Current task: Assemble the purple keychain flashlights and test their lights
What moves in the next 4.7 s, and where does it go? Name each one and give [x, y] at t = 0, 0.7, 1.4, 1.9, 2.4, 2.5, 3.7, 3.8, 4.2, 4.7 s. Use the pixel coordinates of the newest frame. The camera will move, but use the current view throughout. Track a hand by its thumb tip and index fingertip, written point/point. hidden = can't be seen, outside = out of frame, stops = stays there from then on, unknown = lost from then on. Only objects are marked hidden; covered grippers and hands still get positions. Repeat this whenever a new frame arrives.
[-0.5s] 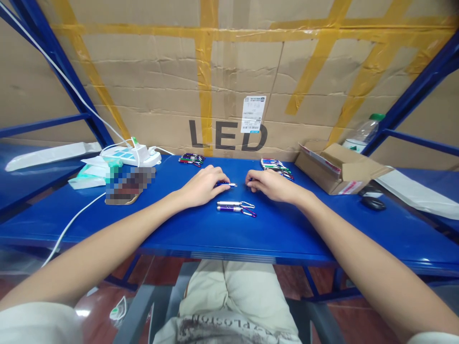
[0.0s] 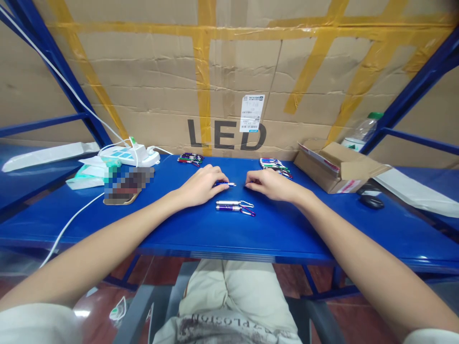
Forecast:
blue keychain flashlight: [226, 184] [227, 184] [228, 186] [229, 184] [229, 183] [230, 182] [232, 174] [232, 174] [232, 174] [232, 179]
blue carabiner clip: [247, 185] [245, 184] [243, 183] [240, 179] [240, 180] [239, 179] [237, 172] stops
left hand: [229, 185]/[229, 185] [229, 185]/[229, 184] [230, 187]/[231, 185] [231, 184]/[234, 184] [231, 185]/[234, 184] [232, 183]/[234, 182] [237, 175]/[233, 180] [238, 176]/[233, 180] [237, 176]/[234, 179] [234, 183]/[235, 182]
right hand: [247, 185]/[250, 189] [246, 186]/[244, 187] [244, 188]/[242, 186] [241, 183]/[240, 182] [241, 180]/[239, 182] [240, 181]/[238, 182] [237, 181]/[233, 179] stops

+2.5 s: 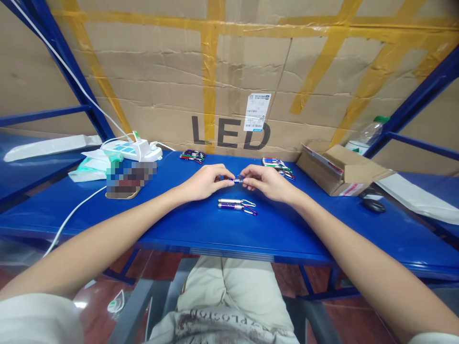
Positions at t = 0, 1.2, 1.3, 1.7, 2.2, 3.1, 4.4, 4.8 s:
left hand: [235, 182]/[236, 181] [240, 174]/[236, 179] [241, 175]/[236, 178] [241, 175]/[237, 177] [237, 182]/[237, 180] [234, 176]/[234, 175] [230, 173]/[232, 174] [233, 177]/[240, 173]

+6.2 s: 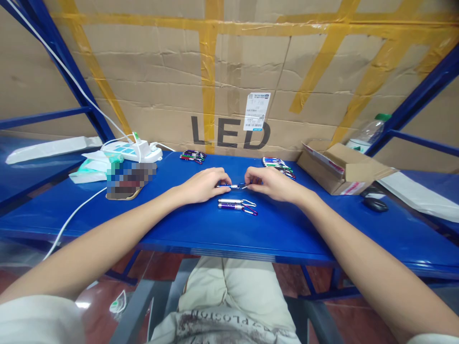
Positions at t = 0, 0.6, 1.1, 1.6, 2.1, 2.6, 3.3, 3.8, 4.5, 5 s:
silver keychain flashlight: [229, 201] [229, 201] [229, 201] [231, 197] [228, 188] stops
purple keychain flashlight: [230, 206] [230, 206] [230, 206] [232, 200] [230, 191] stops
left hand: [231, 189]/[231, 186] [229, 192]/[229, 189] [236, 189]/[233, 190] [236, 202]/[237, 190] [231, 192]/[232, 185] [229, 193]/[231, 184] [229, 192]/[231, 182] [226, 191]/[228, 184] stops
right hand: [249, 186]/[247, 186] [247, 191]/[248, 192] [244, 192]/[249, 192] [243, 188]/[245, 188] [244, 194]/[243, 188] [246, 191]/[244, 189] [243, 190]/[243, 185] [245, 185]/[246, 186] [245, 183]/[245, 186] [241, 192]/[239, 185]

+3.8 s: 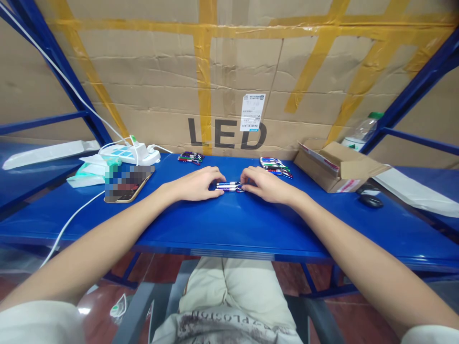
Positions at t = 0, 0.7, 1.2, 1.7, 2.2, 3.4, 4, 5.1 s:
right hand: [243, 185]/[243, 186] [243, 184]/[242, 186] [239, 193]/[237, 185] [238, 191]/[237, 186] [239, 190]/[237, 187] [246, 185]/[239, 186] [236, 192]/[235, 188] [237, 191]/[236, 187]

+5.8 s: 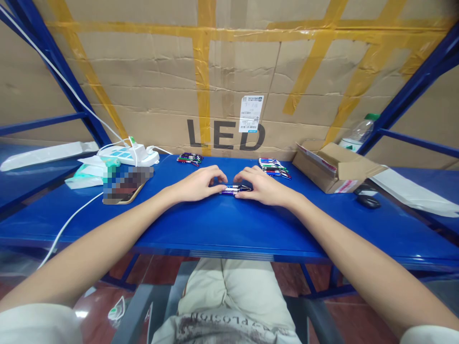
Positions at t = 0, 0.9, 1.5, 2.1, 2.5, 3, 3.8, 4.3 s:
purple keychain flashlight: [229, 193] [229, 192] [229, 194] [228, 198] [228, 191] [225, 186] [225, 183] [224, 172]
left hand: [227, 187]/[226, 184] [225, 189]/[223, 190] [226, 192]/[224, 193] [229, 195]/[227, 192] [230, 194]/[227, 192] [227, 189]/[225, 185] [226, 186]/[226, 184] [225, 174]/[225, 173]
right hand: [235, 195]/[235, 186] [237, 195]/[234, 194] [237, 198]/[238, 196] [238, 198]/[239, 197] [235, 193]/[237, 192] [234, 191]/[239, 190] [234, 184]/[236, 181] [235, 180]/[236, 179]

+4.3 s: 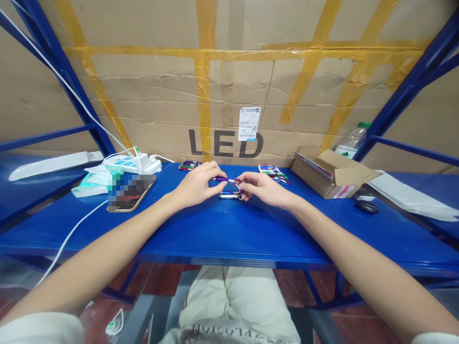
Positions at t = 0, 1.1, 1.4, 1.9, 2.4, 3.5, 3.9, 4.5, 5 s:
purple keychain flashlight: [224, 180] [225, 186] [227, 183] [228, 186] [229, 184] [246, 175] stops
left hand: [226, 182]/[226, 181] [226, 189]/[225, 188] [227, 186]/[225, 186] [231, 187]/[229, 185] [232, 187]/[230, 185] [197, 144]/[225, 157] stops
right hand: [236, 187]/[236, 187] [238, 182]/[238, 186] [239, 180]/[237, 180] [235, 187]/[236, 191] [234, 186]/[235, 189] [242, 174]/[243, 180] [243, 171]/[246, 178] stops

